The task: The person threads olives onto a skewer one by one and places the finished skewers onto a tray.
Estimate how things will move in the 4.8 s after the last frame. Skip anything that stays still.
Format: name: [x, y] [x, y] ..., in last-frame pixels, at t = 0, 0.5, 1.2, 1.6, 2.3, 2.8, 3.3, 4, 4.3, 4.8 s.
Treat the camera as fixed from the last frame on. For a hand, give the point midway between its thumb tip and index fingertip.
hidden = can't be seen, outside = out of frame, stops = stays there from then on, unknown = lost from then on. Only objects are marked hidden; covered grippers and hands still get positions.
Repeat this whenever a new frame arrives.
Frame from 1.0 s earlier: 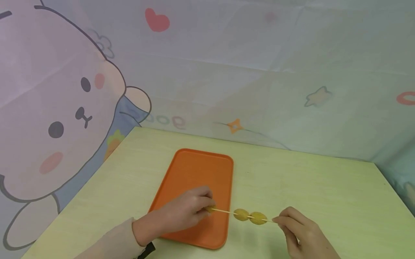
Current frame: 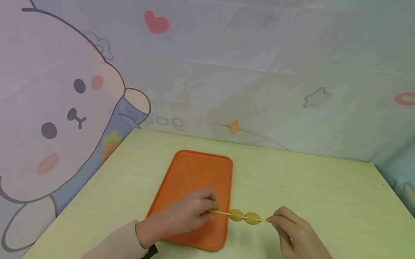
wooden skewer with olives: [236, 215] [234, 215] [231, 218] [231, 216] [245, 207] [262, 213] [266, 219] [266, 220] [265, 219] [258, 216]
green olive: [212, 212] [214, 213] [215, 215] [216, 214] [229, 203] [245, 208] [249, 213] [248, 214] [248, 213] [241, 210]
left hand: [215, 208] [217, 210] [218, 212] [218, 211] [213, 197] [201, 193] [201, 199] stops
right hand: [265, 218] [263, 218] [260, 221] [260, 218] [276, 213] [293, 221] [293, 227] [293, 229] [293, 227] [284, 221]

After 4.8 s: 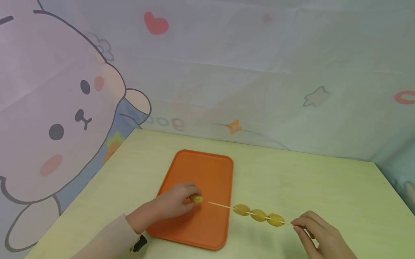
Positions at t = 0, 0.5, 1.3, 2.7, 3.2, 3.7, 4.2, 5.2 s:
wooden skewer with olives: [258, 215] [255, 216] [255, 221] [252, 222] [250, 221] [246, 220] [244, 219] [235, 201]
green olive: [241, 209] [238, 212] [239, 217] [235, 218] [233, 217] [230, 216] [227, 216] [219, 198]
green olive: [196, 199] [199, 205] [201, 211] [206, 214] [207, 214] [208, 214] [211, 214] [204, 197]
left hand: [198, 198] [202, 204] [205, 210] [208, 212] [209, 212] [211, 213] [212, 213] [206, 195]
right hand: [284, 220] [282, 223] [283, 225] [279, 225] [277, 224] [274, 223] [272, 222] [262, 204]

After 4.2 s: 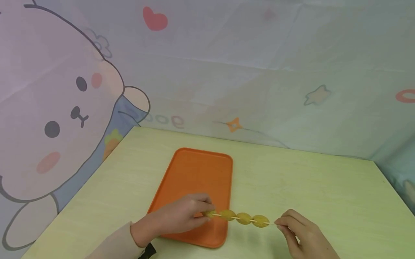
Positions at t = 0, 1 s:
wooden skewer with olives: [243, 218] [235, 200]
green olive: [227, 215] [218, 198]
green olive: [210, 213] [204, 196]
left hand: [212, 212] [206, 194]
right hand: [271, 221] [262, 203]

